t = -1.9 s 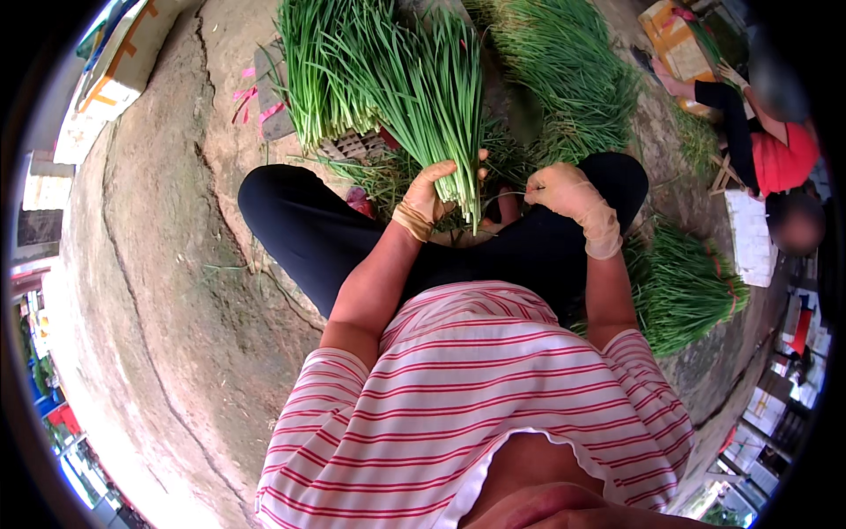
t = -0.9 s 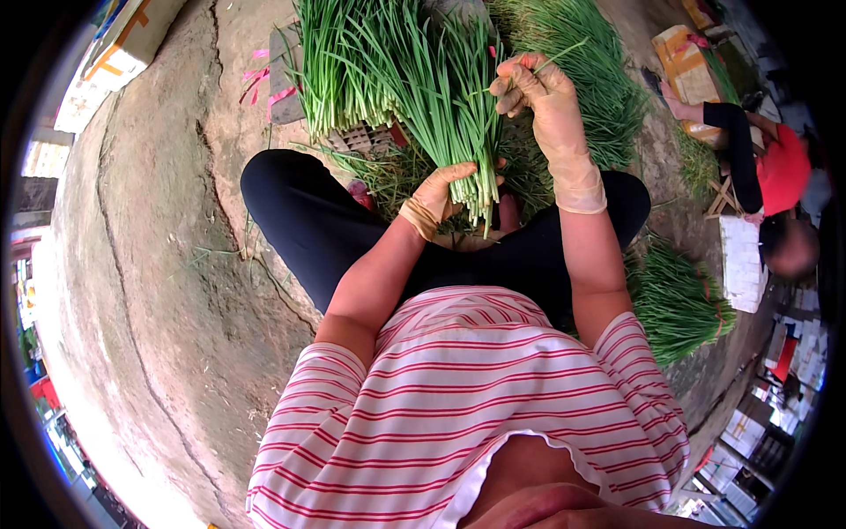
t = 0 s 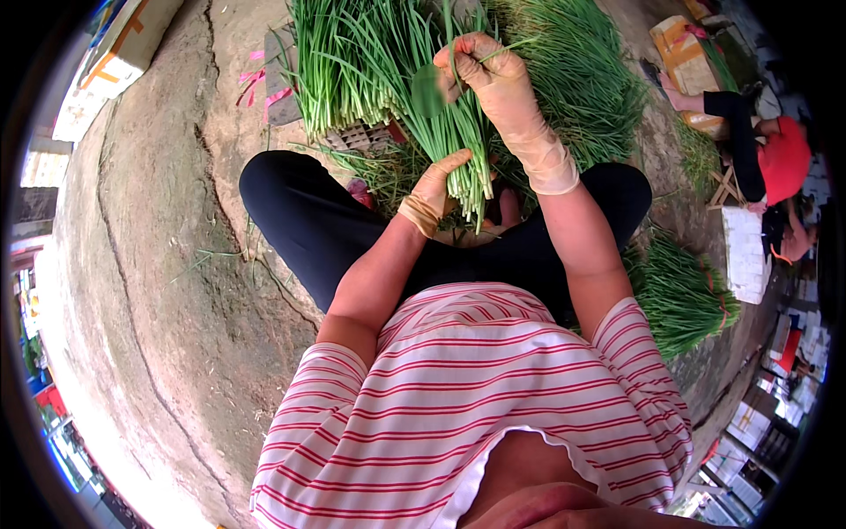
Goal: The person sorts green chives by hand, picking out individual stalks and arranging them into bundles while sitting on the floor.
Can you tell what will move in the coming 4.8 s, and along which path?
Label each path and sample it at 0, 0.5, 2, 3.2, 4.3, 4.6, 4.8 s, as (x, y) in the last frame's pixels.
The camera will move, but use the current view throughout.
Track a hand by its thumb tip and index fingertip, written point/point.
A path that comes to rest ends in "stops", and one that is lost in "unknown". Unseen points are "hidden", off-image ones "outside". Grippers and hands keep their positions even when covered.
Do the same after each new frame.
bunch of green chives: (443, 112) (444, 125) (502, 74) outside (440, 31) (499, 42) (501, 57)
left hand: (465, 151)/(486, 151) (471, 155)/(486, 155) (516, 176)/(462, 104) outside (497, 51)/(494, 41) (495, 90)/(471, 43) (495, 129)/(490, 99)
right hand: (452, 56)/(444, 64) (439, 69)/(428, 73) (487, 155)/(481, 131) (465, 4)/outside (467, 113)/(488, 76) (488, 94)/(480, 70) (489, 81)/(488, 71)

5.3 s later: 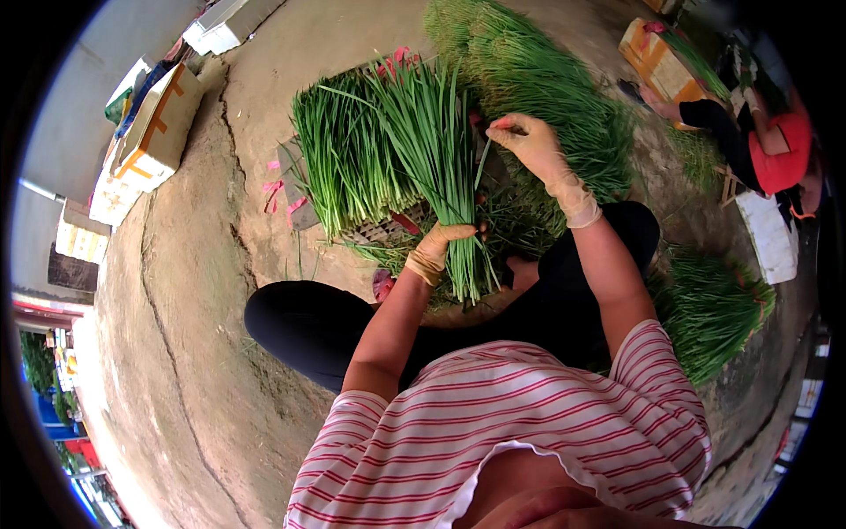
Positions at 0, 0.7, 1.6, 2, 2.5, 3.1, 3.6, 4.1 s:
bunch of green chives: (440, 165) (459, 171) (396, 146) (390, 157) (377, 161) (373, 163) (371, 161) (385, 167)
left hand: (474, 230)/(482, 200) (484, 244)/(490, 216) (445, 187)/(445, 174) (422, 179)/(431, 163) (385, 185)/(400, 152) (373, 187)/(395, 151) (369, 191)/(394, 149) (388, 193)/(416, 152)
right hand: (488, 137)/(495, 139) (495, 130)/(488, 130) (479, 187)/(482, 186) (474, 177)/(469, 179) (465, 211)/(457, 201) (473, 216)/(468, 203) (479, 193)/(482, 190) (498, 145)/(505, 136)

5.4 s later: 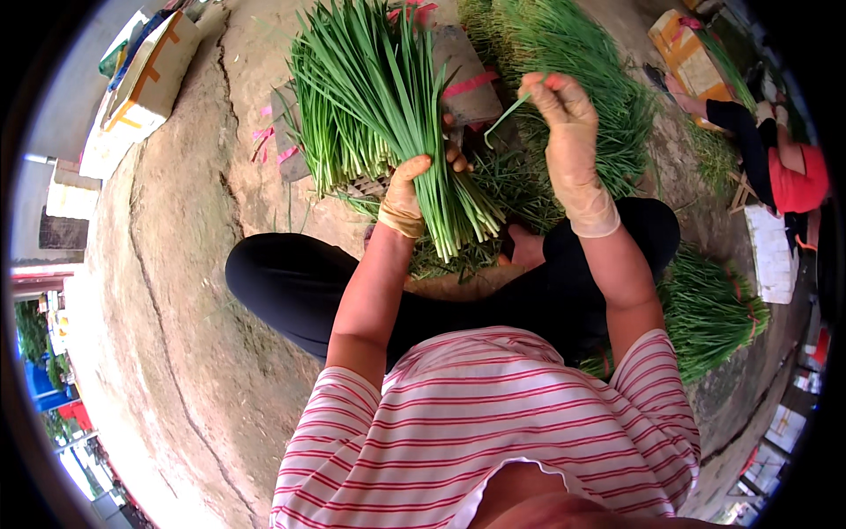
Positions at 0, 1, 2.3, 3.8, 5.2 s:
bunch of green chives: (403, 119) (422, 103) (464, 125) (475, 134) (480, 141)
left hand: (426, 159)/(449, 121) (461, 159)/(473, 117) (480, 200)/(481, 171) (479, 213)/(485, 189) (487, 214)/(493, 182)
right hand: (537, 89)/(537, 85) (482, 221)/(457, 192) (573, 61)/(558, 69) (597, 65)/(577, 64) (528, 85)/(522, 85)

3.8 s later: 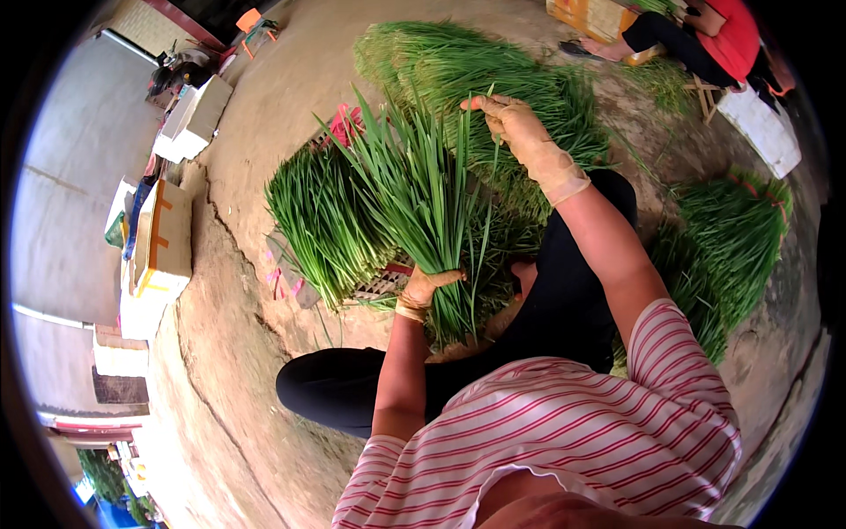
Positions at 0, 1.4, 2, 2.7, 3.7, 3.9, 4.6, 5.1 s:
bunch of green chives: (426, 212) (434, 214) (384, 221) (390, 217) (410, 217) (412, 215) (404, 216) (396, 214)
left hand: (459, 274)/(457, 252) (467, 272)/(462, 242) (411, 215)/(409, 208) (429, 238)/(420, 217) (447, 244)/(435, 221) (450, 245)/(439, 221) (437, 239)/(430, 220) (403, 209)/(399, 202)
right hand: (478, 98)/(466, 107) (432, 156)/(430, 157) (433, 259)/(427, 239) (430, 212)/(431, 204) (418, 201)/(423, 202) (420, 191)/(421, 195) (429, 153)/(438, 127) (442, 252)/(431, 240)

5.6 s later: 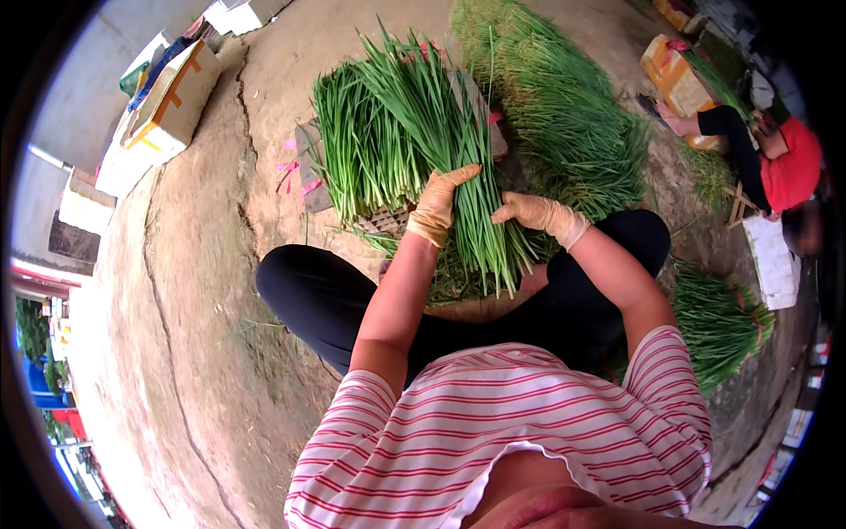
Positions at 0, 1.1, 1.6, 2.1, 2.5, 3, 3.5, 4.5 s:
bunch of green chives: (452, 152) (454, 149) (483, 169) (480, 172) (481, 171) (485, 170) (483, 171) (492, 173)
left hand: (475, 169)/(476, 158) (485, 197)/(481, 173) (493, 220)/(492, 203) stops
right hand: (490, 218)/(473, 213) (505, 194)/(501, 186) (517, 121)/(515, 121) (514, 126)/(512, 131) (522, 115)/(519, 125) (526, 118)/(522, 118) (519, 121)/(513, 121) (530, 115)/(528, 119)

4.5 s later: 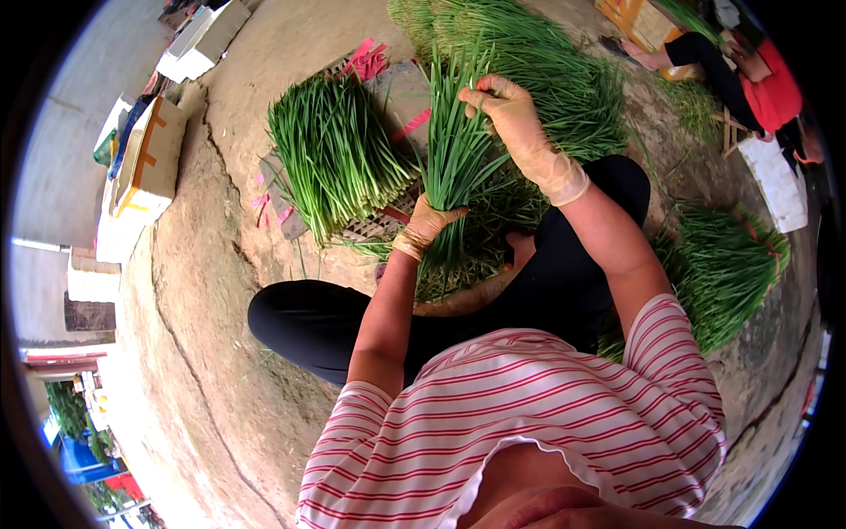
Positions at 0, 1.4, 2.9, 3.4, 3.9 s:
left hand: (467, 211)/(462, 191) (471, 221)/(467, 195) (470, 224)/(470, 208) stops
right hand: (464, 93)/(464, 97) (464, 94)/(469, 98) (519, 51)/(510, 51) (495, 72)/(496, 75) (504, 59)/(486, 61)

